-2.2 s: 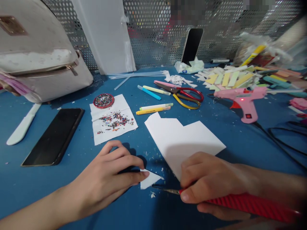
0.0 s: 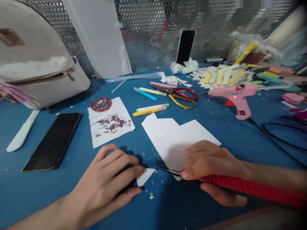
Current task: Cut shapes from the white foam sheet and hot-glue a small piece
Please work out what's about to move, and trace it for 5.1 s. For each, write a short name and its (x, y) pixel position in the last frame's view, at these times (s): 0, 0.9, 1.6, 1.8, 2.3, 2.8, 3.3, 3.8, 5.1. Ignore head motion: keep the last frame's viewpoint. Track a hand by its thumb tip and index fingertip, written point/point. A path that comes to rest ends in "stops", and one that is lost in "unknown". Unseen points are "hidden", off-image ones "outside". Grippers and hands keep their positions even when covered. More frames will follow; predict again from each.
red utility knife: (230, 184) (228, 191) (233, 190) (237, 183) (251, 183) (253, 184) (258, 174) (258, 174) (262, 152)
small white foam triangle: (144, 176) (143, 172) (138, 158) (139, 157) (147, 163) stops
left hand: (139, 183)/(144, 172) (138, 179)/(145, 168) (134, 169)/(141, 161) (149, 200)/(150, 188) (152, 193)/(147, 194) (149, 186)/(147, 191) (155, 176)/(152, 176) (154, 173)/(153, 176) (163, 168)/(164, 172)
right hand: (208, 190)/(187, 183) (209, 202)/(186, 194) (203, 193)/(185, 187) (202, 184)/(188, 180) (202, 178)/(193, 175) (204, 181)/(196, 175) (211, 169)/(199, 166) (211, 172)/(202, 168) (217, 142)/(207, 143)

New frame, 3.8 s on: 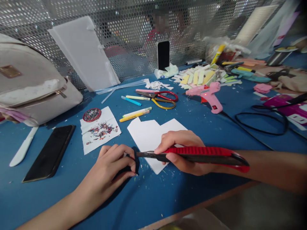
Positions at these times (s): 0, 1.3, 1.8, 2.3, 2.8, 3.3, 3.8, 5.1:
red utility knife: (196, 155) (199, 138) (199, 138) (201, 137) (198, 126) (199, 125) (198, 126) (192, 134)
left hand: (134, 169)/(135, 172) (143, 164)/(144, 168) (147, 164)/(147, 167) (150, 165)/(150, 168) (149, 167)/(149, 171) (164, 177)/(163, 181) (162, 176)/(164, 183) (126, 122)/(126, 125)
right hand: (166, 159)/(160, 157) (169, 135)/(165, 137) (168, 135)/(164, 137) (171, 132)/(166, 134) (172, 120)/(166, 125) (174, 118)/(169, 123) (173, 120)/(168, 124) (167, 130)/(163, 133)

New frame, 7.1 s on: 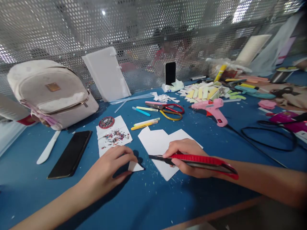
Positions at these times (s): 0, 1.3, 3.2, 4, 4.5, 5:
red utility knife: (196, 162) (201, 137) (183, 130) (184, 127) (183, 132) (180, 128)
small white foam triangle: (135, 167) (121, 156) stops
large notched white foam sheet: (162, 146) (162, 146) hidden (169, 159) stops
left hand: (128, 168)/(138, 163) (116, 159)/(125, 145) unknown
right hand: (172, 160)/(166, 159) (182, 138)/(173, 130) (160, 131)/(162, 128) (162, 126)/(163, 127) (160, 133)/(159, 128) (158, 132)/(153, 127)

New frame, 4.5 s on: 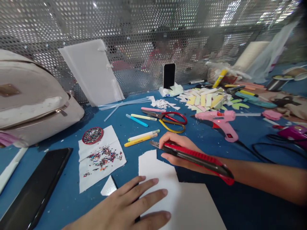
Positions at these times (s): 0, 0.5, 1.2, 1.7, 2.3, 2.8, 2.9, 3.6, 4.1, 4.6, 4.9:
red utility knife: (194, 157) (190, 152) (192, 151) (193, 150) (192, 147) (190, 147) stops
right hand: (162, 156)/(161, 149) (160, 155)/(154, 148) (161, 153)/(156, 147) (162, 154)/(156, 148) (163, 155)/(154, 147) (162, 157)/(154, 149) (162, 156)/(154, 148) (162, 153)/(154, 145) (161, 155)/(153, 148) stops

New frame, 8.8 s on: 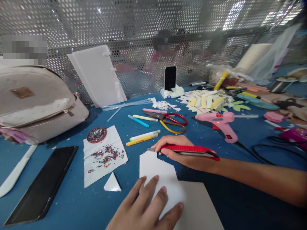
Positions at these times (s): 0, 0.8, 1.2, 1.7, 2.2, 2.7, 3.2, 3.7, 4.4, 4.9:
red utility knife: (186, 151) (193, 151) (197, 151) (199, 143) (182, 141) (181, 139) (181, 138) (180, 139) (185, 137) (185, 138)
left hand: (171, 225)/(182, 207) (167, 206)/(182, 195) (170, 208)/(181, 195) (175, 209)/(183, 195) (174, 208)/(183, 194) (175, 207)/(183, 194) (176, 208)/(182, 195) (173, 208)/(184, 196) (174, 208)/(184, 196) (174, 211)/(183, 195)
right hand: (162, 150)/(158, 154) (168, 151)/(162, 155) (170, 152)/(165, 156) (168, 148)/(165, 151) (159, 156)/(161, 144) (160, 153)/(160, 143) (162, 152)/(160, 143) (164, 154)/(158, 151) (167, 152)/(163, 150) (170, 153)/(164, 150)

